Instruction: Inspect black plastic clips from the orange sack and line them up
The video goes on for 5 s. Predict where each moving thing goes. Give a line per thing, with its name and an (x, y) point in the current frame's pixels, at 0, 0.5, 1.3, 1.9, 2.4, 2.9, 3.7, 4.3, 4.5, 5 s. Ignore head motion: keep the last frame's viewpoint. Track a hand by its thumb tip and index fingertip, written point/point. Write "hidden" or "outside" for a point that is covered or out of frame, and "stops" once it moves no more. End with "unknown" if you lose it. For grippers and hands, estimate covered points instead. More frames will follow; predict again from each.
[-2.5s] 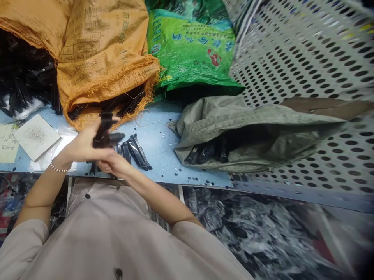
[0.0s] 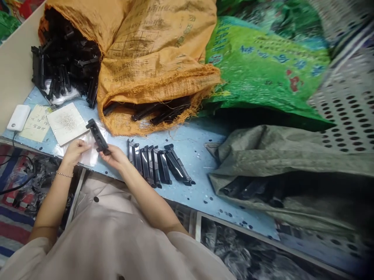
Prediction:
black plastic clip set: (98, 137) (101, 137) (101, 148) (37, 191) hidden hidden hidden hidden hidden hidden
black plastic clip set: (133, 154) (133, 154) (133, 154) (133, 158) (122, 160) (96, 142) (95, 153) hidden hidden hidden
black plastic clip set: (146, 163) (146, 163) (146, 163) (146, 163) (146, 163) (146, 163) (146, 163) (145, 172) (136, 169) (103, 145)
small clear plastic bag: (84, 150) (87, 149) (98, 145) (38, 191) hidden hidden hidden hidden hidden hidden
left hand: (91, 146)/(84, 148) (89, 146)/(83, 146) (95, 169)/(106, 154) (40, 187)/(43, 182) (84, 164)/(85, 162) (91, 149)/(86, 150) (94, 171)/(105, 155) (57, 183)/(56, 184) (83, 167)/(81, 167) (94, 151)/(92, 153)
right hand: (102, 146)/(103, 144) (102, 146)/(102, 143) (105, 154)/(104, 158) (125, 166)/(129, 159) (130, 166)/(130, 155) (100, 149)/(100, 149) (98, 162)/(98, 165) (146, 159)/(136, 154) (143, 157)/(132, 154) (107, 155)/(104, 156)

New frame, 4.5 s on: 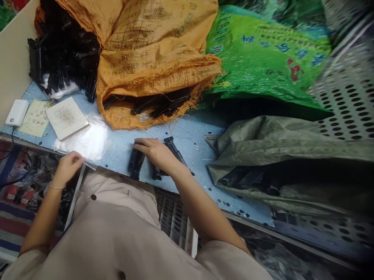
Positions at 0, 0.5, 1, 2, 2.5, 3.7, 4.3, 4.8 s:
black plastic clip set: (137, 160) (103, 135) (104, 160) hidden hidden hidden hidden hidden
black plastic clip set: (157, 167) (157, 167) (157, 167) (159, 158) (124, 140) (107, 171) (92, 163) (95, 157)
small clear plastic bag: (89, 149) (92, 142) (93, 138) hidden hidden hidden hidden hidden
small clear plastic bag: hidden hidden hidden hidden (93, 142) (93, 140) (87, 151) (91, 147)
left hand: (84, 161)/(81, 162) (94, 145)/(92, 147) (84, 147)/(92, 135) unknown
right hand: (143, 149)/(132, 147) (107, 148)/(104, 150) (111, 169)/(113, 170) (161, 168)/(165, 167) (121, 152)/(118, 149) (117, 174)/(111, 176) (98, 166)/(94, 164) (99, 170)/(97, 157)

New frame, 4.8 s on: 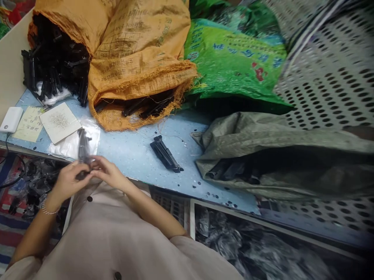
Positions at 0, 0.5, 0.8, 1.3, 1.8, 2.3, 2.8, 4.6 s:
black plastic clip set: (165, 154) (148, 151) (131, 152) (107, 136) (101, 135) (107, 152) (97, 147) hidden
orange woven sack: (140, 65) (140, 65) (140, 65) (140, 65) (140, 65) (140, 65) (140, 65) (143, 46)
right hand: (93, 170)/(91, 159) (148, 157)/(140, 151) (139, 159)/(136, 155) (107, 147)/(104, 147) (103, 145)/(104, 147) (107, 159)/(104, 159) (99, 150)/(96, 153) (122, 128)/(117, 126)

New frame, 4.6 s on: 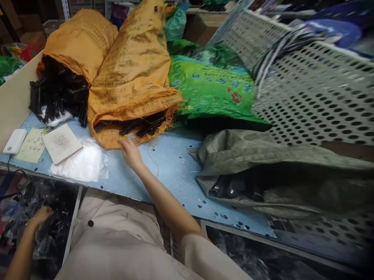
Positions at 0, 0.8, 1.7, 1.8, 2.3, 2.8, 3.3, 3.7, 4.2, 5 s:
black plastic clip set: hidden (132, 155) (126, 154) (137, 155) (142, 159) (143, 163) (139, 160) (134, 161) stops
orange woven sack: (134, 82) (149, 81) stops
left hand: (63, 211)/(58, 212) (129, 162)/(128, 152) (121, 156)/(118, 143) (132, 165)/(128, 145) (130, 178)/(132, 151) (128, 182)/(133, 156) (129, 178)/(131, 154) (127, 178)/(130, 156) (129, 172)/(126, 153) (129, 164)/(120, 149)
right hand: (121, 147)/(116, 144) (135, 148)/(131, 147) unknown

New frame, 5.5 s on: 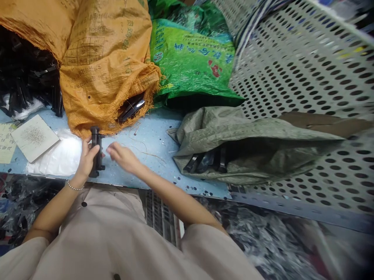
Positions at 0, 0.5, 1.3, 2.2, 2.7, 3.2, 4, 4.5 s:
black plastic clip set: (96, 152) (121, 164) (126, 168) stops
black plastic clip set: hidden (129, 109) (122, 141) (110, 146) (108, 157) (116, 163) stops
black plastic clip set: hidden hidden hidden hidden hidden (118, 132) (100, 145) (104, 156)
left hand: (100, 145)/(94, 138) (117, 155)/(118, 152) (122, 142)/(124, 135) (107, 136)/(110, 131) (104, 148)/(103, 141) (116, 140)/(112, 132) (100, 139)/(102, 139) (105, 147)/(104, 140)
right hand: (104, 151)/(106, 155) (134, 106)/(131, 104) (132, 142)/(122, 153) (126, 151)/(127, 152) (128, 112)/(127, 115) (128, 145)/(129, 143) (108, 150)/(111, 156) (131, 118)/(132, 118)

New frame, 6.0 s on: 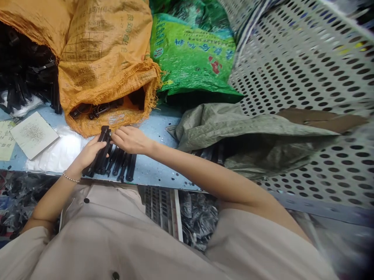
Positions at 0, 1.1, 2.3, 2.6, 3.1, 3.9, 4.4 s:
black plastic clip set: (100, 151) (100, 157) (104, 159) stops
black plastic clip set: hidden (99, 111) (96, 155) (101, 152) (90, 153) (86, 158) (106, 146)
left hand: (106, 142)/(109, 137) (100, 149)/(96, 139) (98, 145)/(100, 141) (104, 144)/(103, 136) (93, 144)/(91, 137) (81, 148)/(85, 146) (87, 153)/(87, 157)
right hand: (108, 143)/(113, 141) (111, 107)/(108, 104) (168, 112)/(156, 114) (109, 134)/(110, 147) (108, 163)/(108, 164) (119, 148)/(118, 137) (108, 159)/(104, 155)

